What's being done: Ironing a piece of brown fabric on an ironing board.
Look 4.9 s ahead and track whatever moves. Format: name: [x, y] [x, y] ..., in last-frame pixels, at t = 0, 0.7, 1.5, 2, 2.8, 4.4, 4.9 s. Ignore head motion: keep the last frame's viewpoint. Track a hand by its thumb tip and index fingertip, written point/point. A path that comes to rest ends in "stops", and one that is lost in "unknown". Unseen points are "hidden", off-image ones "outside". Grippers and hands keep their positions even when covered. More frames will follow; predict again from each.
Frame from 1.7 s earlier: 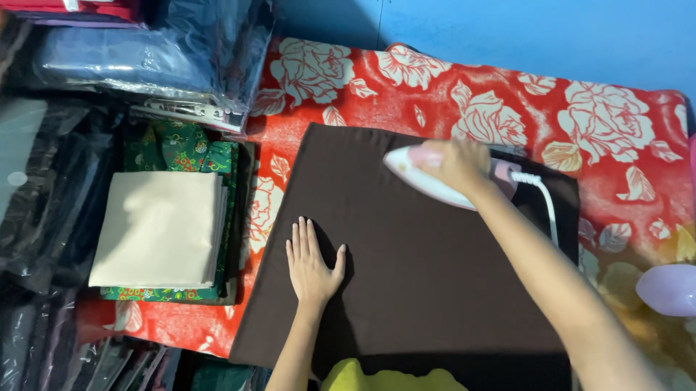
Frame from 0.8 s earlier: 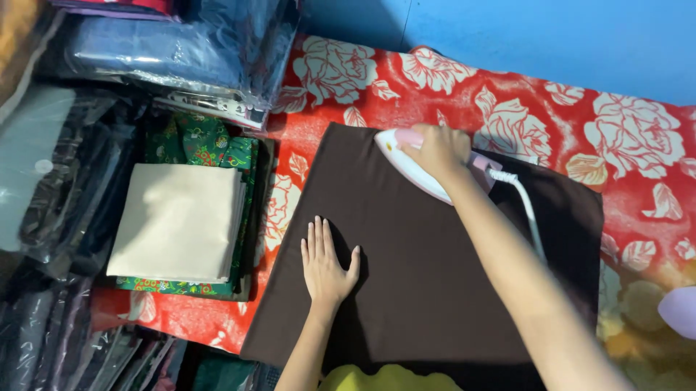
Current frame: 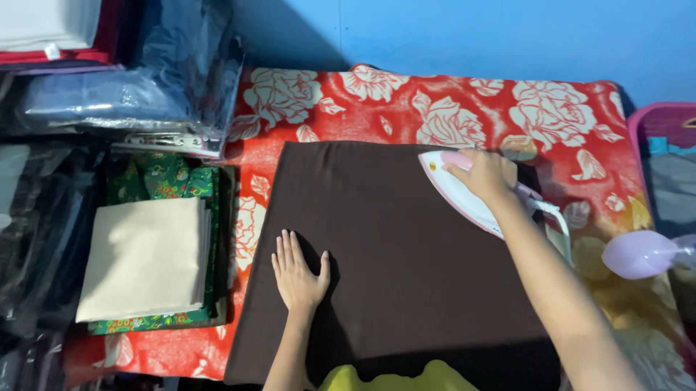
brown fabric: [397, 264] [397, 264] [397, 264] [397, 264] [436, 264] [552, 252] [528, 390]
pink and white iron: [478, 193] [539, 224] [396, 227] [382, 239] [654, 342] [671, 358] [671, 358]
left hand: [327, 255]/[292, 234] [327, 253]/[292, 232] [319, 254]/[284, 234] [303, 240]/[274, 226] [346, 199]/[345, 200] [222, 180]/[193, 162] [233, 333]/[221, 295]
right hand: [448, 167]/[463, 153] [513, 187]/[531, 177] [374, 208]/[385, 190] [366, 219]/[373, 198] [642, 292]/[658, 285] unknown

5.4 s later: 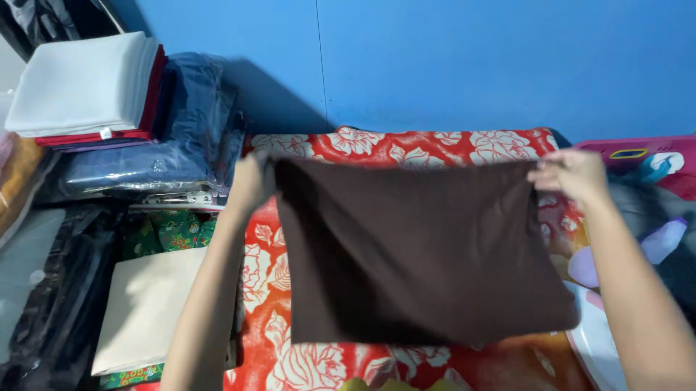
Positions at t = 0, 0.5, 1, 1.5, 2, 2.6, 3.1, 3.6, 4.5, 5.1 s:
brown fabric: [422, 252] [422, 47] [392, 205] [385, 216] [392, 237] [392, 251] stops
purple spray bottle: [636, 252] [636, 252] [636, 252] [636, 252] [636, 252] [636, 252] [564, 247] [427, 307] [456, 379] outside
left hand: [268, 164]/[282, 156] outside/[156, 0] [242, 288]/[260, 270] [267, 293]/[252, 300] [263, 336]/[252, 333] [311, 324]/[288, 305] [300, 321]/[275, 300] [289, 315]/[270, 300] [270, 329]/[263, 312] [226, 353]/[231, 329]
right hand: [551, 169]/[549, 157] [671, 59]/[672, 47] [557, 285]/[547, 269] [512, 290]/[548, 299] [549, 316]/[577, 316] [601, 284]/[642, 294] [555, 229]/[574, 210] [426, 269]/[421, 249] [455, 348]/[446, 342] outside

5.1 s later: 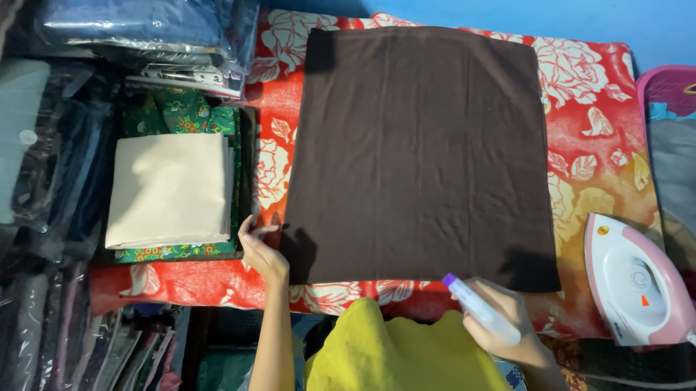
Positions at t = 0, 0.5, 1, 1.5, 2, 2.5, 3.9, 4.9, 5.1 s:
pink and white iron: [638, 282] [638, 282] [638, 282] [638, 282] [638, 282] [638, 282] [328, 154] [333, 173] [330, 183]
purple spray bottle: [483, 315] [557, 327] [616, 346] [602, 252] [645, 200] [615, 188] stops
left hand: [244, 237]/[248, 217] [256, 231]/[262, 217] [293, 218]/[298, 213] [294, 219]/[300, 215] [292, 213]/[294, 206] [298, 209]/[297, 201] [325, 224]/[315, 198] [316, 218]/[305, 198] [308, 213]/[302, 195]
right hand: [474, 309]/[454, 295] [533, 334]/[534, 315] [579, 332]/[575, 316] [581, 238]/[588, 206] [675, 175]/outside [621, 248]/[624, 248] [336, 149]/[350, 138] [342, 169]/[352, 156] [341, 189]/[347, 174]

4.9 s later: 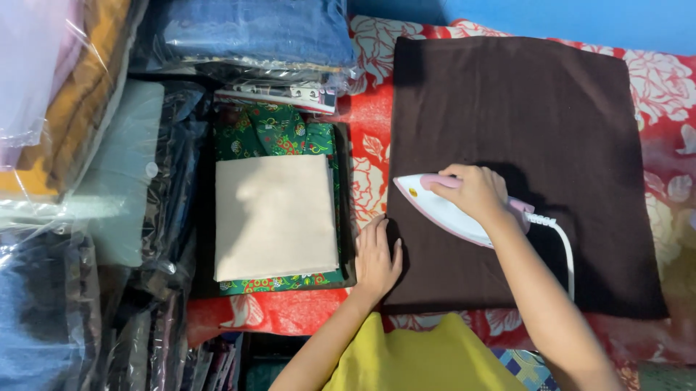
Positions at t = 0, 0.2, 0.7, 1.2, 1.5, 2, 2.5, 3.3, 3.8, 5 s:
pink and white iron: [461, 209] [459, 220] [452, 222] [457, 246] [461, 258] [461, 275] [466, 270] [496, 246] [528, 285] [631, 299]
left hand: [398, 241]/[389, 220] [393, 237]/[386, 218] [388, 239]/[382, 220] [382, 237]/[383, 220] [375, 236]/[388, 222] [380, 238]/[388, 228] [377, 240]/[389, 230] [386, 245]/[388, 230] [390, 248]/[389, 232] [465, 257]/[445, 227]
right hand: [432, 194]/[440, 179] [431, 214]/[434, 197] [420, 204]/[423, 189] [424, 239]/[419, 227] [431, 258]/[425, 246] [428, 283]/[420, 267] [428, 261]/[425, 249] [460, 234]/[461, 219] [485, 295]/[482, 275] [552, 294]/[544, 278]

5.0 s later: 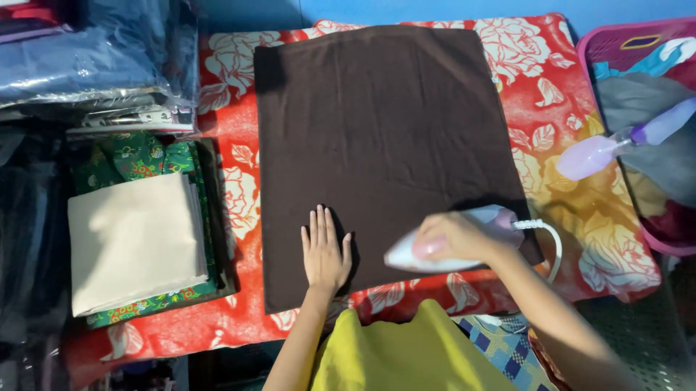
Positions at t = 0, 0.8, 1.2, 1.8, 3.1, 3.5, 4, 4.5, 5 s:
pink and white iron: [455, 241] [428, 245] [464, 224] [490, 247] [392, 192] [373, 170] [334, 164] [324, 162] [336, 190]
left hand: [350, 236]/[328, 211] [330, 233]/[319, 211] [329, 232]/[318, 210] [336, 235]/[316, 213] [342, 236]/[300, 220] [341, 235]/[298, 221] [335, 235]/[293, 221] [335, 237]/[293, 222] [306, 255]/[263, 245]
right hand: [426, 253]/[420, 240] [388, 257]/[383, 246] [431, 225]/[425, 214] [464, 253]/[459, 237] [363, 188]/[362, 165] [342, 159]/[344, 142] [300, 165]/[301, 144] [289, 167]/[291, 147] [303, 202]/[302, 182]

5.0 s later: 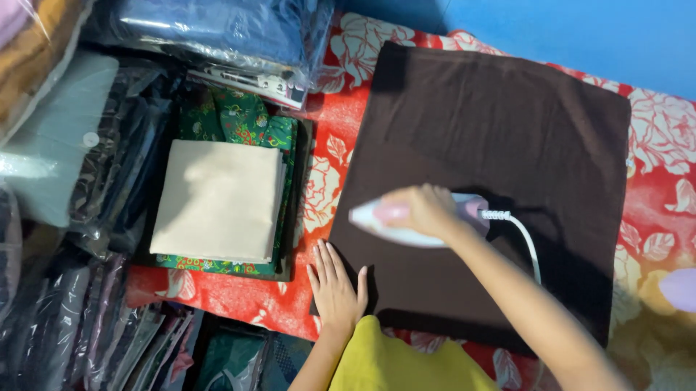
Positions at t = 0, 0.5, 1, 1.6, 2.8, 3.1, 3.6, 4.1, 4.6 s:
pink and white iron: [419, 218] [431, 233] [591, 262] [607, 272] [577, 297] [588, 292] [547, 269] [561, 251] [582, 276]
left hand: [365, 270]/[328, 246] [366, 269]/[334, 244] [421, 245]/[399, 212] [423, 243]/[399, 211] [425, 239]/[399, 206] [424, 239]/[399, 206] [423, 240]/[399, 208] [421, 237]/[397, 206] [420, 235]/[398, 203]
right hand: [383, 220]/[386, 197] [396, 226]/[404, 200] [588, 223]/[604, 217] [608, 232]/[627, 221] [563, 264]/[570, 248] [590, 260]/[607, 282] [543, 248]/[562, 253] [553, 227]/[576, 237] [578, 247]/[598, 263]

